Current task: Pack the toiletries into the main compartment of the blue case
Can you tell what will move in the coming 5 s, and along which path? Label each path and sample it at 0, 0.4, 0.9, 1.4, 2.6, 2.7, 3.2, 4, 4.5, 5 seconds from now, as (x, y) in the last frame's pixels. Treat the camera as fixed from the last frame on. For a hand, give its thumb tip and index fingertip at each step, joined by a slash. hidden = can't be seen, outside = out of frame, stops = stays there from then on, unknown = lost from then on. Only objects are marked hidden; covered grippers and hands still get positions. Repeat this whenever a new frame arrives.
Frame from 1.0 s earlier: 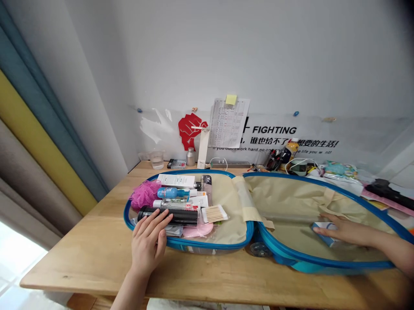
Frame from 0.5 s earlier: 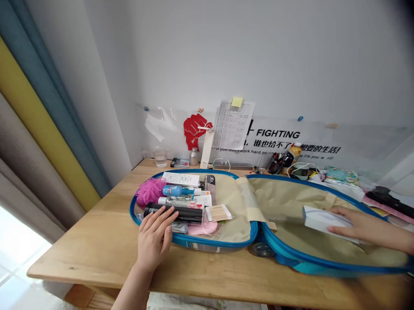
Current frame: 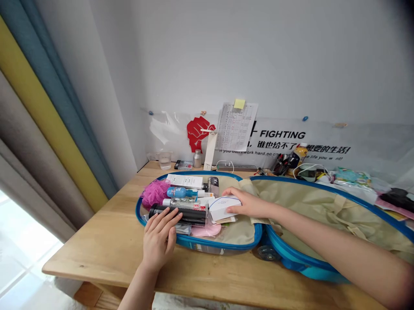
blue suitcase: (272, 217) (272, 217) (272, 217) (275, 219) (274, 223) (278, 223) (310, 226) stops
small white box with blue arc: (223, 208) (217, 211) (224, 211) (224, 211) (224, 211) (224, 211) (224, 211) (213, 194) (316, 231) (323, 230)
left hand: (172, 226)/(181, 214) (171, 225)/(180, 212) (170, 226)/(178, 210) (223, 247)/(233, 244) (186, 254)/(186, 247) (186, 254)/(185, 246) (188, 234)/(187, 228) (209, 200)/(198, 183) (309, 244)/(295, 216) (321, 245)/(303, 221)
right hand: (227, 209)/(222, 197) (219, 215)/(210, 202) (231, 205)/(222, 185) (347, 273)/(345, 258) (299, 263)/(295, 257) (303, 264)/(296, 248) (362, 243)/(339, 224) (368, 246)/(340, 227) stops

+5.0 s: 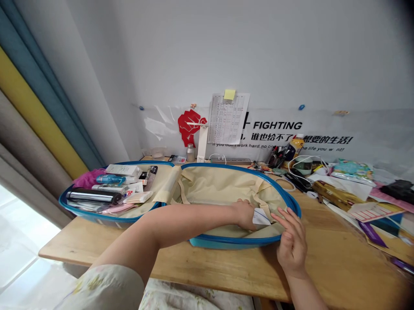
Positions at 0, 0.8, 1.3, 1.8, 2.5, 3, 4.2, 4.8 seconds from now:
small white box with blue arc: (261, 218) (252, 217) stops
long white carton: (122, 170) (122, 170) (129, 170) (132, 162) (228, 204) (222, 208) (216, 211) (216, 211)
left hand: (257, 233)/(254, 210) (185, 168)/(186, 160) (131, 172)/(131, 166) (133, 166)/(132, 160) (216, 214)/(230, 193) (214, 217)/(223, 197) (219, 257)/(219, 256) unknown

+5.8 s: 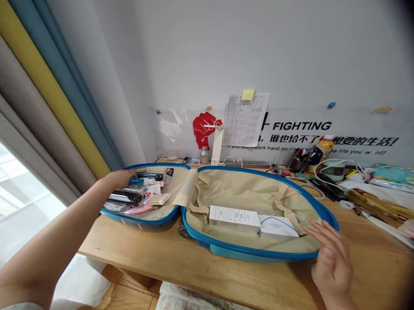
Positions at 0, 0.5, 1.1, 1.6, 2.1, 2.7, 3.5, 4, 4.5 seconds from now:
small blue bottle: (136, 182) (180, 177) (260, 196) (267, 206) (270, 207) (265, 206) stops
white spray bottle: hidden hidden (142, 182) (142, 182) (142, 182) hidden hidden (200, 166) (229, 196)
left hand: (136, 179)/(136, 179) (176, 186)/(182, 173) (253, 204)/(253, 196) (260, 209)/(258, 203) (264, 209)/(264, 203) (189, 163)/(188, 162) unknown

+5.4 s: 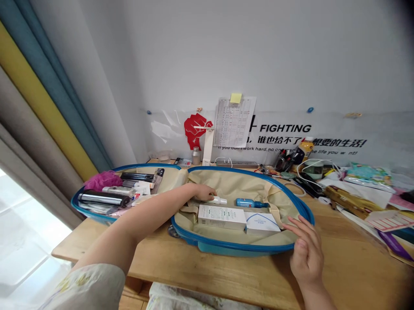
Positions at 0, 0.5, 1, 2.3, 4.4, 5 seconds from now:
small clear bottle: (117, 190) hidden hidden (218, 190) (210, 192) (210, 192)
black cylindrical bottle: (103, 198) (103, 198) (103, 198) (103, 198) (111, 199) (205, 211)
left hand: (215, 201)/(215, 197) (159, 177)/(159, 173) unknown

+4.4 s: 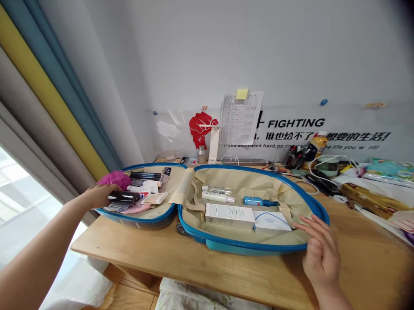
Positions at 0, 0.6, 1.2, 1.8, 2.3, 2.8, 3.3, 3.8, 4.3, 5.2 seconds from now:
black cylindrical bottle: (122, 197) (214, 209) (231, 228) stops
pack of cotton swabs: (155, 198) (155, 198) (155, 198) (155, 198) (155, 198) (155, 198) (155, 198) (158, 197) (158, 196) (284, 222)
left hand: (108, 198)/(121, 192) (193, 212)/(203, 194) (222, 237)/(223, 218) (222, 236)/(224, 217) (208, 235)/(215, 214) (204, 233)/(210, 216) (206, 231)/(206, 222) (167, 191)/(158, 186) (159, 198)/(154, 184) (281, 240)/(286, 208)

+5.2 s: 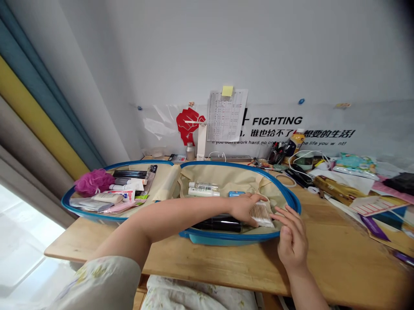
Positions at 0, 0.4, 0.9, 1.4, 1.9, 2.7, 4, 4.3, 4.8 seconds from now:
pack of cotton swabs: (261, 213) (258, 220) (253, 217) stops
toothpaste tube: (121, 195) (121, 195) (121, 195) (121, 195) (122, 195) (123, 194) (249, 188) (242, 189) (242, 189)
left hand: (259, 229)/(265, 200) (260, 233)/(260, 216) (248, 194)/(249, 193) (141, 177)/(141, 177) (127, 195)/(126, 191) (128, 195)/(125, 192) (249, 192)/(250, 187) (242, 186)/(243, 180) (237, 190)/(238, 185)

